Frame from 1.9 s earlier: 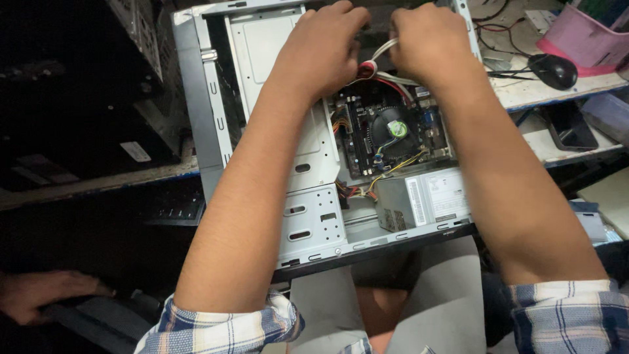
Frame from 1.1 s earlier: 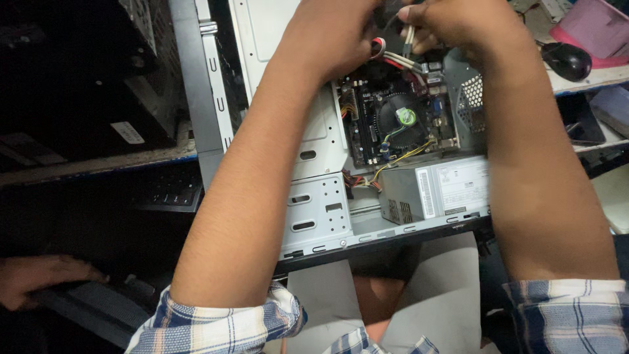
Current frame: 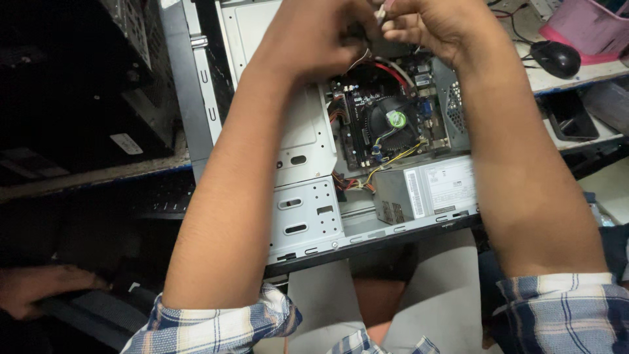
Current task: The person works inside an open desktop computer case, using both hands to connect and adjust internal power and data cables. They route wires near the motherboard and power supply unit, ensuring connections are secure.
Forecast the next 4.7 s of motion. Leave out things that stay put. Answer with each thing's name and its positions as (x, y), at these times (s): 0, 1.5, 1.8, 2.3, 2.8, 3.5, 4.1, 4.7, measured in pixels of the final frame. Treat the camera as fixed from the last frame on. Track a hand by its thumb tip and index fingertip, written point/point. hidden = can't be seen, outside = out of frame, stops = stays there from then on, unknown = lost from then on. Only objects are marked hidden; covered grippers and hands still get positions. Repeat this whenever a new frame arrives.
bundle of red, white and grey cables: (371, 49) (364, 46) (365, 52) (354, 41) (349, 41) (348, 43) (371, 37) (361, 34)
left hand: (352, 50)/(371, 34) (340, 34)/(344, 15) (336, 45)/(349, 31) (322, 14)/(333, 7) (319, 19)/(323, 13) unknown
right hand: (388, 9)/(386, 4) (390, 16)/(390, 27) (409, 51)/(396, 51) (413, 45)/(398, 36) (404, 51)/(385, 38) (402, 29)/(388, 19) (425, 21)/(414, 15) (387, 20)/(387, 32)

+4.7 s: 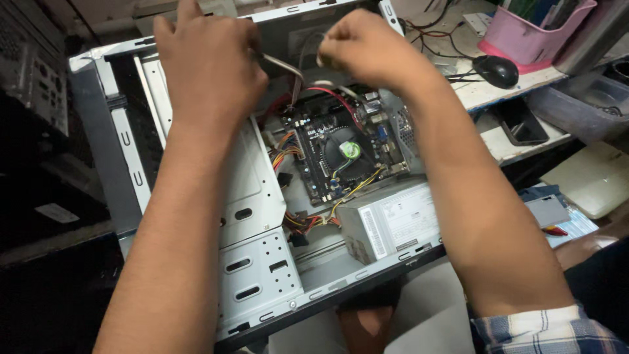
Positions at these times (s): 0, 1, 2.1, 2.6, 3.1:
bundle of red, white and grey cables: (298, 73) (297, 73) (306, 55) (326, 73) (273, 60)
left hand: (239, 56)/(252, 55) (241, 60)/(251, 53) (295, 73)/(285, 29) (312, 72)/(306, 48) (264, 56)/(244, 37)
right hand: (322, 56)/(326, 67) (325, 83)/(342, 89) (317, 46)/(307, 66) (315, 49)/(313, 74) (310, 76)/(290, 72)

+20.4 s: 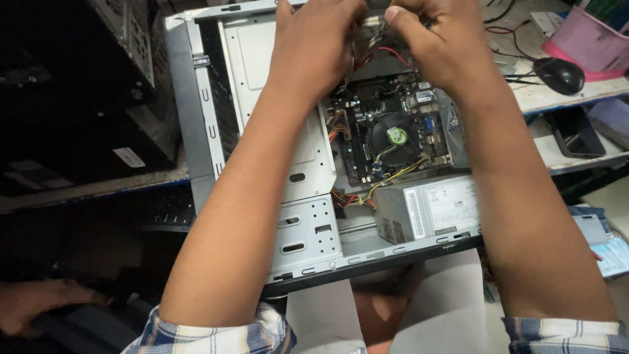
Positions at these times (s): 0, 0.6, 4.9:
right hand: (393, 17)/(395, 24) (408, 4)/(398, 15) (406, 27)/(404, 27)

